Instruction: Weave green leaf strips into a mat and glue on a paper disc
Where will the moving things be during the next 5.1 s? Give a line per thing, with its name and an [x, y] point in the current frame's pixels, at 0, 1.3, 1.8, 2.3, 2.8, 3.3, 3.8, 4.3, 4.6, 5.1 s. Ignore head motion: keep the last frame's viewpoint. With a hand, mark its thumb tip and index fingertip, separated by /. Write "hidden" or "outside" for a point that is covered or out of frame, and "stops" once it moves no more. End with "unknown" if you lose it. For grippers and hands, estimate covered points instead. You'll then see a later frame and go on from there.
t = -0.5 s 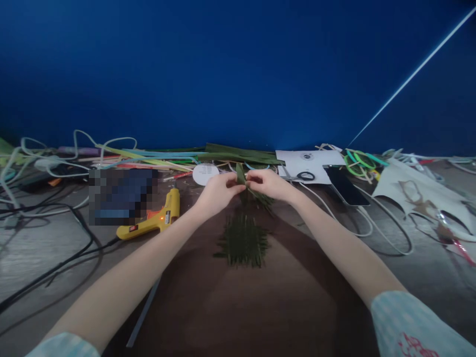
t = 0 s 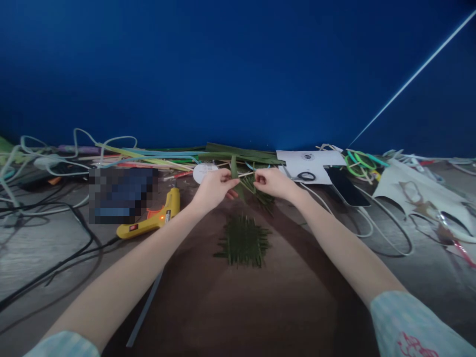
green leaf piece: [236, 175] [241, 180] [233, 172] [239, 182] [242, 181] [239, 178] [241, 182] stops
left hand: [239, 181]/[236, 184] [241, 182]/[238, 187] [235, 177]/[232, 181] [237, 187]/[239, 191] [240, 187]/[238, 193] [239, 182]/[238, 187] [239, 186]/[240, 192] stops
right hand: [257, 185]/[258, 186] [253, 182]/[255, 186] [259, 185]/[262, 189] [242, 186]/[246, 192] [247, 187]/[251, 190] [260, 186]/[262, 189] [244, 185]/[246, 189] [244, 185]/[247, 189] [245, 186]/[248, 189] [250, 184]/[252, 186]

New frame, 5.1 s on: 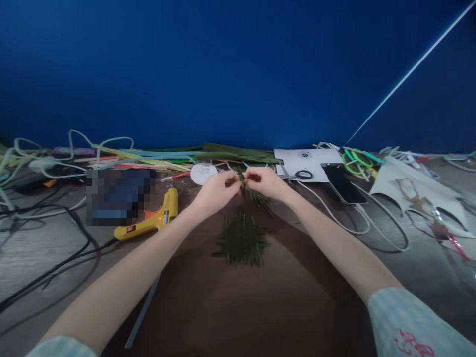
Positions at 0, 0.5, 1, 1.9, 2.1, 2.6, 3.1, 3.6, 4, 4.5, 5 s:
green leaf piece: [242, 179] [231, 172] [238, 185] [239, 181] [239, 181] hidden hidden hidden hidden hidden hidden
thin green leaf strip: hidden hidden hidden hidden hidden hidden hidden [255, 190] [260, 188] [261, 197] [255, 223]
left hand: [239, 186]/[238, 191] [233, 174]/[231, 181] [237, 185]/[236, 193] [233, 182]/[238, 181] [233, 180]/[237, 179] [231, 201]/[235, 202] [218, 213]/[228, 209] [217, 213]/[227, 211] [219, 223]/[234, 226] [216, 217]/[229, 218] [225, 206]/[225, 211]
right hand: [248, 184]/[249, 185] [258, 184]/[260, 186] [243, 190]/[247, 193] [263, 194]/[268, 193] [266, 185]/[268, 187] [259, 185]/[260, 186] [253, 191]/[254, 185] [259, 191]/[262, 189] [261, 186]/[264, 188] [263, 192]/[260, 191] [250, 215]/[247, 214]

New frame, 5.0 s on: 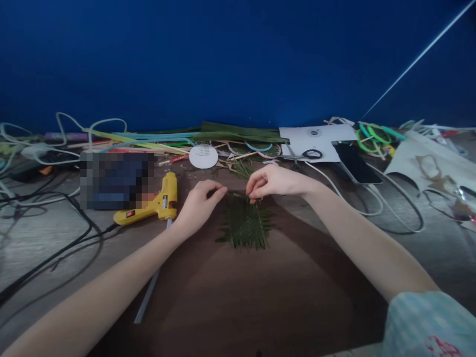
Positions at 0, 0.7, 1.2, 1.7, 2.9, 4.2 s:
thin green leaf strip: [257, 205] [256, 210] [258, 213] [258, 213] [249, 209] [239, 205]
left hand: [224, 189]/[225, 194] [229, 198]/[226, 198] [234, 216]/[226, 201] [234, 216]/[226, 199] [235, 216]/[229, 209] [227, 201]/[229, 206]
right hand: [252, 197]/[249, 196] [249, 199]/[250, 200] [253, 197]/[255, 198] [249, 197]/[251, 199] [244, 207]/[250, 209] [242, 207]/[236, 204]

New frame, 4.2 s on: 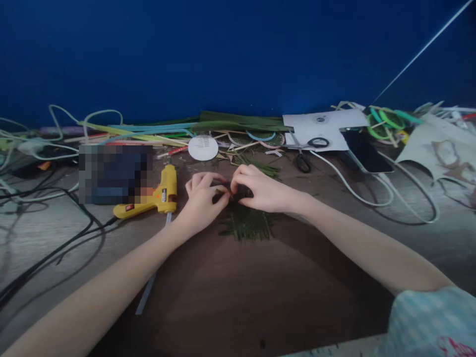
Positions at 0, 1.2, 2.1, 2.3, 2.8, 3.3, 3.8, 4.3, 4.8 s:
left hand: [228, 193]/[229, 199] [230, 202]/[229, 202] [231, 202]/[230, 202] [230, 202]/[230, 202] [231, 202]/[230, 202] [230, 202]/[229, 202] [230, 203]/[229, 203] [229, 203]/[230, 204] [226, 202]/[227, 202]
right hand: [243, 199]/[236, 196] [235, 190]/[239, 189] [242, 195]/[241, 195] [242, 197]/[237, 198] [240, 200]/[237, 202] [243, 199]/[238, 200] [241, 198]/[237, 196] [242, 196]/[238, 194] [242, 207]/[244, 198]

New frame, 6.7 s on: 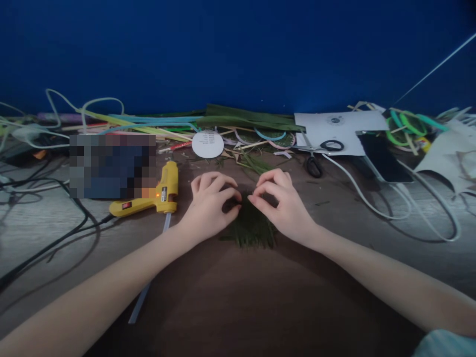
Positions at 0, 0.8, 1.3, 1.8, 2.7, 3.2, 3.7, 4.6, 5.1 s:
right hand: [253, 196]/[258, 202] [249, 205]/[247, 198] [253, 202]/[250, 202] [251, 201]/[253, 205] [254, 203]/[246, 197] [258, 202]/[248, 199] [268, 195]/[263, 196] [250, 201]/[251, 206] [257, 201]/[254, 197]

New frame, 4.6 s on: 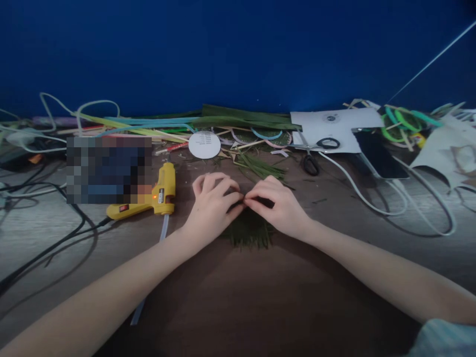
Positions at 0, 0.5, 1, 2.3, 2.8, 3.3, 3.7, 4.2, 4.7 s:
right hand: [247, 201]/[248, 206] [254, 201]/[251, 197] [256, 201]/[250, 196] [262, 199]/[257, 196] [253, 197]/[253, 199] [259, 199]/[255, 203] [257, 205]/[254, 201] [251, 204]/[254, 197] [256, 195]/[261, 198]

